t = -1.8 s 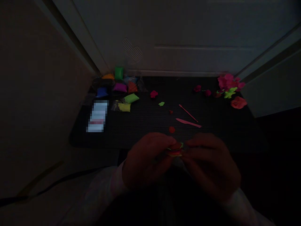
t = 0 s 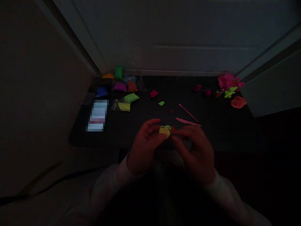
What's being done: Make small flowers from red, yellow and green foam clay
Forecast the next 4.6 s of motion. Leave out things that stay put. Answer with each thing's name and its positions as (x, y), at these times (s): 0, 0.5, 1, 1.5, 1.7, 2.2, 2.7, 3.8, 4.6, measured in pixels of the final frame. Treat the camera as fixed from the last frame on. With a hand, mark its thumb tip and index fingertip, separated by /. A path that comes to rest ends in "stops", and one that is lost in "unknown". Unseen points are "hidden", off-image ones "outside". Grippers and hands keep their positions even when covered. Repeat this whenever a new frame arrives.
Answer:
right hand: (175, 140)/(173, 135) (173, 137)/(172, 135) (175, 135)/(175, 136) (173, 137)/(173, 138) (173, 136)/(174, 137) (172, 137)/(172, 136) (174, 136)/(174, 137) (170, 137)/(169, 138) (169, 136)/(169, 139)

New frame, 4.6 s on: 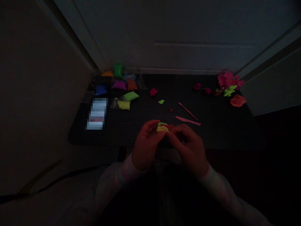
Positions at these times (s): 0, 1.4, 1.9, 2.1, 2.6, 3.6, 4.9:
layered yellow, red and green clay piece: (163, 127) (155, 125) (158, 126) (157, 127) (157, 127) (159, 129) (154, 126)
flat orange-red clay disc: hidden (171, 127) (171, 128) (170, 128) (171, 128) (162, 131) hidden
left hand: (165, 131)/(159, 122) (157, 126)/(154, 121) (151, 126)/(155, 123) (151, 127)/(155, 124) (150, 127)/(154, 124) (157, 129)/(160, 126) (150, 126)/(153, 119)
right hand: (169, 134)/(169, 137) (178, 125)/(178, 123) (170, 132)/(170, 124) (171, 132)/(169, 125) (171, 130)/(170, 126) (165, 131)/(164, 130) (175, 129)/(173, 128)

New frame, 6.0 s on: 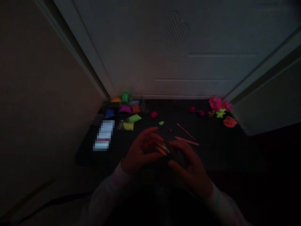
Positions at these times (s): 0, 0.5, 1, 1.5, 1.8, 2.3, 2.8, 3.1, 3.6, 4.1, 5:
layered yellow, red and green clay piece: (162, 149) (175, 147) (180, 154) (157, 139) stops
flat orange-red clay disc: (161, 151) (174, 149) (179, 157) (165, 146) (161, 142) (157, 138) stops
left hand: (162, 157)/(157, 130) (170, 157)/(169, 128) (173, 163)/(176, 139) (161, 141)/(155, 129) (159, 139)/(157, 128) (157, 144)/(159, 137) (157, 143)/(160, 137) (157, 144)/(159, 138) (158, 144)/(160, 138) (158, 144)/(159, 136) (159, 140)/(159, 138)
right hand: (169, 161)/(169, 145) (175, 156)/(173, 144) (179, 162)/(177, 149) (174, 148)/(172, 144) (177, 150)/(175, 147) (177, 149)/(173, 147) stops

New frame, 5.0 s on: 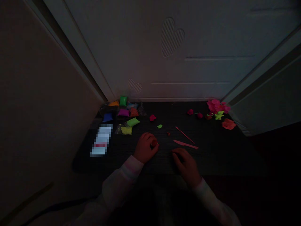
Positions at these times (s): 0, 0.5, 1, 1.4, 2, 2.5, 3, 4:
bag of dark clay: (112, 109) (112, 109) (112, 109) (112, 109) (112, 105) (164, 169) (160, 186) (159, 170)
left hand: (157, 145)/(157, 142) (140, 128)/(138, 122) (117, 111)/(118, 105) (111, 113)/(115, 108) (117, 105)/(114, 103) (166, 172)/(164, 167) (165, 205)/(164, 193) (162, 172)/(162, 177)
right hand: (174, 154)/(171, 153) (174, 155)/(170, 153) (173, 155)/(170, 152) (173, 154)/(170, 152) (173, 154)/(170, 152) (183, 178)/(176, 165) (165, 188)/(164, 193) (162, 174)/(163, 179)

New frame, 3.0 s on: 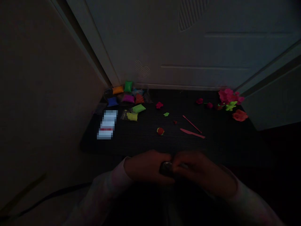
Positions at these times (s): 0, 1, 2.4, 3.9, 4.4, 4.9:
bag of dark clay: (166, 168) (165, 154) (167, 153) (179, 192) (181, 194) (178, 183)
thin pink sculpting stick: (192, 124) (192, 124) (192, 124) hidden hidden (208, 190)
left hand: (172, 185)/(171, 175) (169, 156)/(168, 161) (178, 167)/(171, 144) (193, 224)/(202, 174) (195, 225)/(205, 176) (191, 210)/(193, 168)
right hand: (173, 170)/(172, 174) (168, 158)/(169, 163) (175, 151)/(176, 157) unknown

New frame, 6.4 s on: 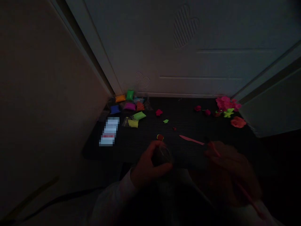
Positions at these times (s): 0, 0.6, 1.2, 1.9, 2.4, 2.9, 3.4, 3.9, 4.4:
bag of dark clay: (162, 156) (140, 139) (163, 150) (158, 153) (156, 156) (157, 152) (114, 100) hidden hidden
thin pink sculpting stick: (183, 163) (175, 150) (173, 146) (170, 140) stops
left hand: (170, 167)/(165, 147) (138, 134)/(137, 133) (163, 147)/(164, 144) (156, 146)/(158, 146) (156, 149)/(160, 150) (155, 146)/(159, 147) (113, 99)/(113, 98) (122, 105)/(119, 99) (129, 107)/(129, 104)

